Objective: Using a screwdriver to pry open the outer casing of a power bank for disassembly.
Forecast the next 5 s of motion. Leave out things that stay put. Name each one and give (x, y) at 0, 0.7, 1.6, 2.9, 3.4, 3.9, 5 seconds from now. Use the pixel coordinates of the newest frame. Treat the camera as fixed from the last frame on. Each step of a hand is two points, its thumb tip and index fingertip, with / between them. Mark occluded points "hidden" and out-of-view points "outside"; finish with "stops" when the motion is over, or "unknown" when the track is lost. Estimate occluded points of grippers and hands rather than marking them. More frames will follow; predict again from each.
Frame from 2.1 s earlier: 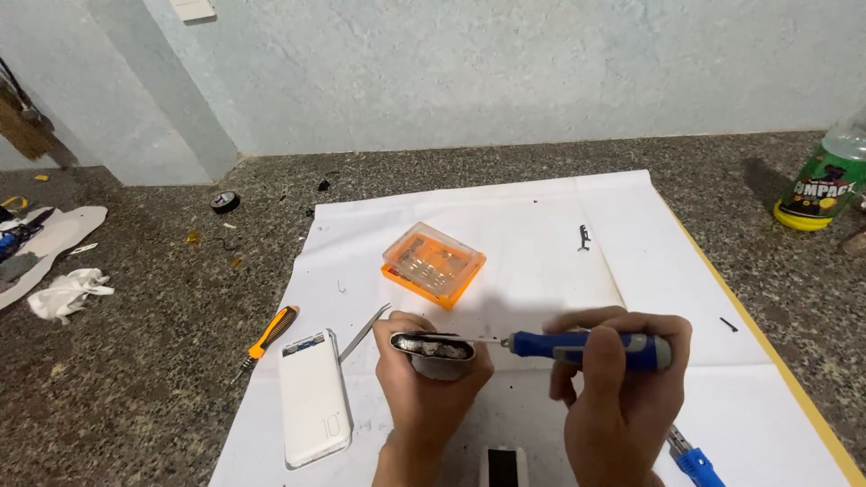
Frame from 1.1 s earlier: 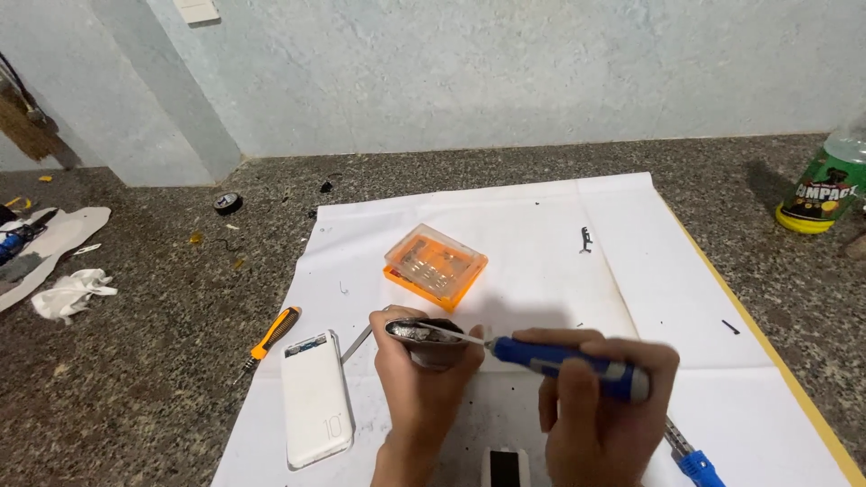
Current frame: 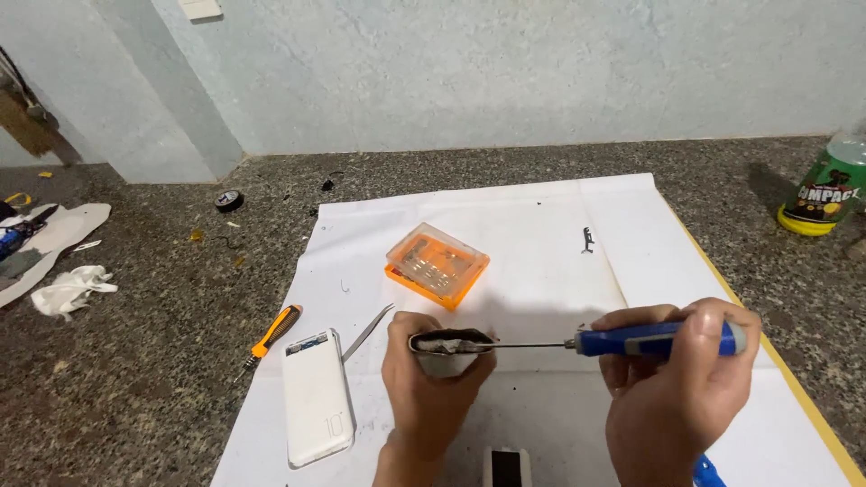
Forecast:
blue and grey screwdriver: (616, 342) (604, 343) (594, 335) (595, 352) (574, 385) (550, 356) (534, 336)
open-ended metallic power bank: (449, 350) (447, 348) (431, 347) (436, 358) (436, 355) (419, 344) (404, 340)
left hand: (492, 338)/(438, 333) (467, 346)/(431, 335) (472, 343)/(420, 329) (468, 358)/(424, 340) (471, 358)/(423, 335) (465, 340)/(407, 322) (445, 335)/(394, 323)
right hand: (708, 310)/(692, 319) (694, 312)/(684, 323) (682, 305)/(665, 320) (694, 335)/(681, 331) (662, 395)/(672, 373) (624, 353)/(629, 357) (603, 325)/(592, 329)

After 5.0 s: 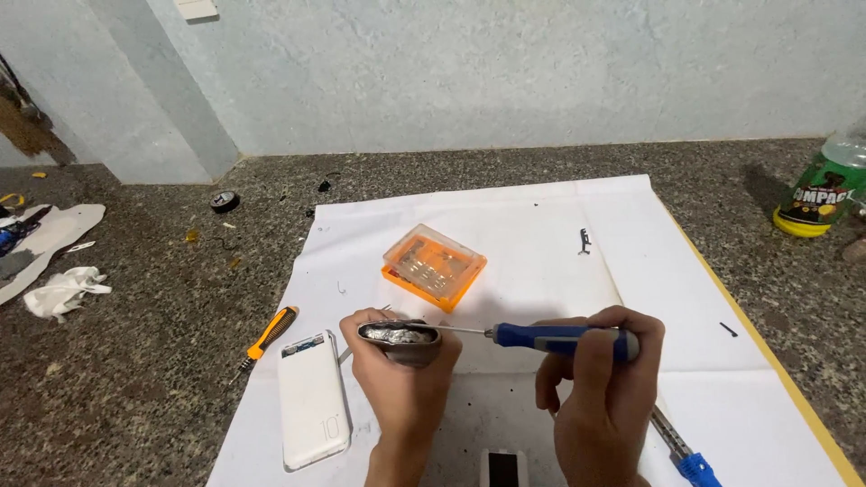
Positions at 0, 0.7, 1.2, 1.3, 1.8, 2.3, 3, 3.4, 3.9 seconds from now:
blue and grey screwdriver: (533, 337) (547, 353) (553, 339) (552, 338) (532, 364) (530, 354) (541, 355) (536, 354) (529, 356)
open-ended metallic power bank: (403, 341) (431, 352) (432, 354) (431, 354) (420, 354) (427, 355) stops
left hand: (444, 336)/(394, 324) (457, 342)/(413, 334) (457, 351)/(415, 338) (458, 343)/(415, 338) (466, 348)/(406, 335) (475, 349)/(417, 337) (465, 350)/(410, 331) (467, 356)/(416, 340) (471, 345)/(414, 337)
right hand: (603, 327)/(591, 330) (624, 351)/(630, 347) (630, 322)/(614, 328) (628, 322)/(613, 326) (601, 379)/(613, 362) (610, 351)/(600, 344) (625, 362)/(621, 349) (616, 356)/(612, 350) (604, 354)/(602, 348)

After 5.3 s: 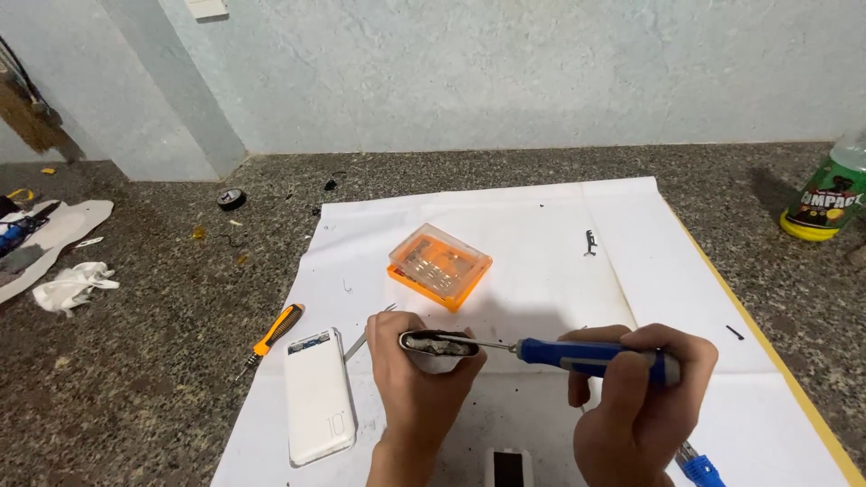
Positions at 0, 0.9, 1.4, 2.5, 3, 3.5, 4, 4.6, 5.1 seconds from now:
blue and grey screwdriver: (558, 354) (566, 348) (566, 354) (535, 409) (536, 415) (527, 412) (508, 423) (494, 423) (521, 392)
open-ended metallic power bank: (438, 349) (444, 346) (445, 350) (401, 355) (396, 359) (400, 359) (406, 360) (400, 359) (400, 354)
left hand: (462, 338)/(424, 335) (461, 348)/(425, 330) (468, 354)/(426, 329) (436, 344)/(383, 339) (429, 352)/(376, 342) (429, 357)/(379, 344) (436, 359)/(387, 342) (432, 354)/(381, 340) (420, 361)/(386, 337)
right hand: (630, 348)/(636, 343) (645, 340)/(642, 338) (641, 349)/(646, 342) (623, 420)/(636, 416) (617, 429)/(640, 425) (580, 450)/(628, 426) (575, 471)/(579, 441) (566, 460)/(562, 445) (608, 411)/(608, 394)

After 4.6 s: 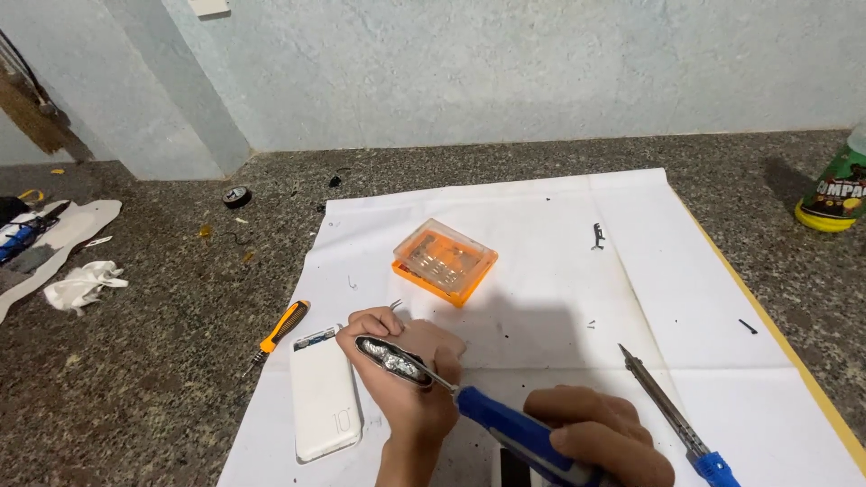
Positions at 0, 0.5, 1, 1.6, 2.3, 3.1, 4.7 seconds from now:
blue and grey screwdriver: (498, 421) (526, 390) (535, 364) (539, 369) (545, 368) (546, 383) hidden
open-ended metallic power bank: (403, 356) (404, 351) (404, 357) (411, 357) (419, 348) (436, 360) (449, 381)
left hand: (436, 350)/(385, 336) (424, 357)/(390, 334) (440, 361)/(400, 333) (438, 372)/(408, 334) (466, 329)/(411, 326) (481, 343)/(426, 339) (525, 368)/(433, 358)
right hand: (572, 459)/(568, 443) (616, 408)/(615, 391) (625, 389)/(620, 361) (632, 389)/(624, 362) (634, 379)/(632, 361) (600, 403)/(619, 368) unknown

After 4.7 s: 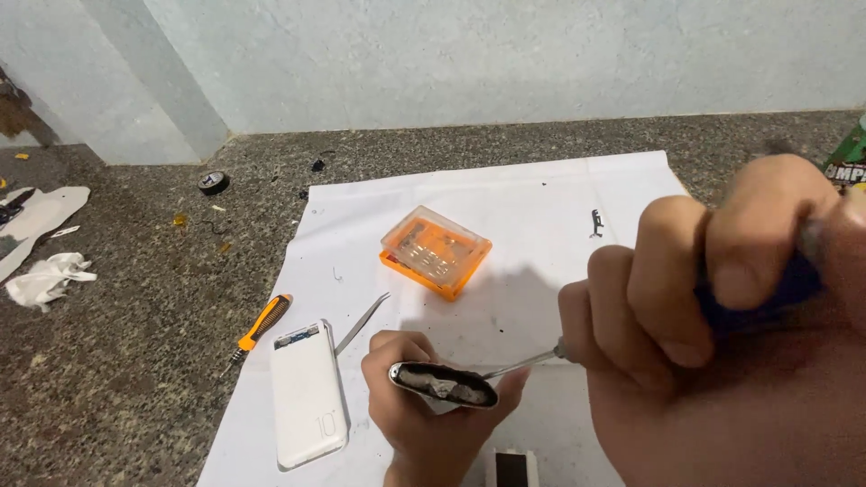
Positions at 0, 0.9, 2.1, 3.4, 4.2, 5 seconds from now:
blue and grey screwdriver: hidden (566, 370) (589, 344) (510, 384) (478, 378) (524, 377)
open-ended metallic power bank: (442, 388) (402, 352) (426, 389) (405, 424) (396, 403) (438, 410)
left hand: (526, 373)/(425, 364) (469, 329)/(385, 335) (469, 405)/(469, 357) (427, 384)/(426, 383) (432, 376)/(437, 358) (474, 399)/(486, 359)

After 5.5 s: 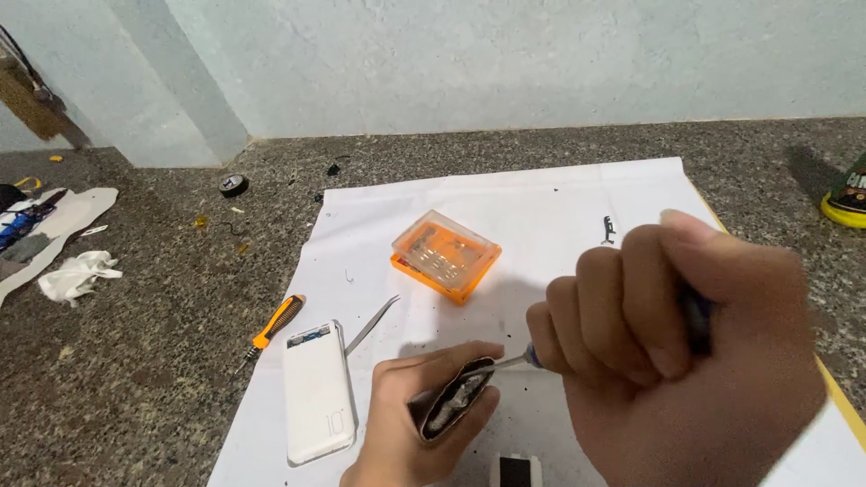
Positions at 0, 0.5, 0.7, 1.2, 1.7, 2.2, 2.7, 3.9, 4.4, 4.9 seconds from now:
blue and grey screwdriver: (537, 354) (538, 349) (534, 340) (493, 292) (471, 274) (548, 313) (477, 345) (457, 260) (493, 291) (523, 275)
open-ended metallic power bank: (453, 399) (470, 405) (472, 406) (467, 380) (453, 396) (433, 374) (443, 378) (450, 374) (438, 362) (455, 385)
left hand: (494, 393)/(502, 354) (510, 393)/(513, 357) (510, 405)/(511, 358) (502, 379)/(515, 339) (488, 413)/(511, 373) (470, 369)/(479, 334) (478, 374)/(486, 336) (488, 364)/(472, 379) (481, 358)/(462, 372) (493, 381)/(493, 368)
right hand: (669, 244)/(679, 352) (623, 216)/(639, 324) (612, 204)/(635, 301) (497, 149)/(545, 199) (440, 177)/(465, 207) (609, 154)/(678, 234) (531, 221)/(572, 307) (466, 171)/(478, 248) (497, 200)/(494, 298) (552, 190)/(539, 283)

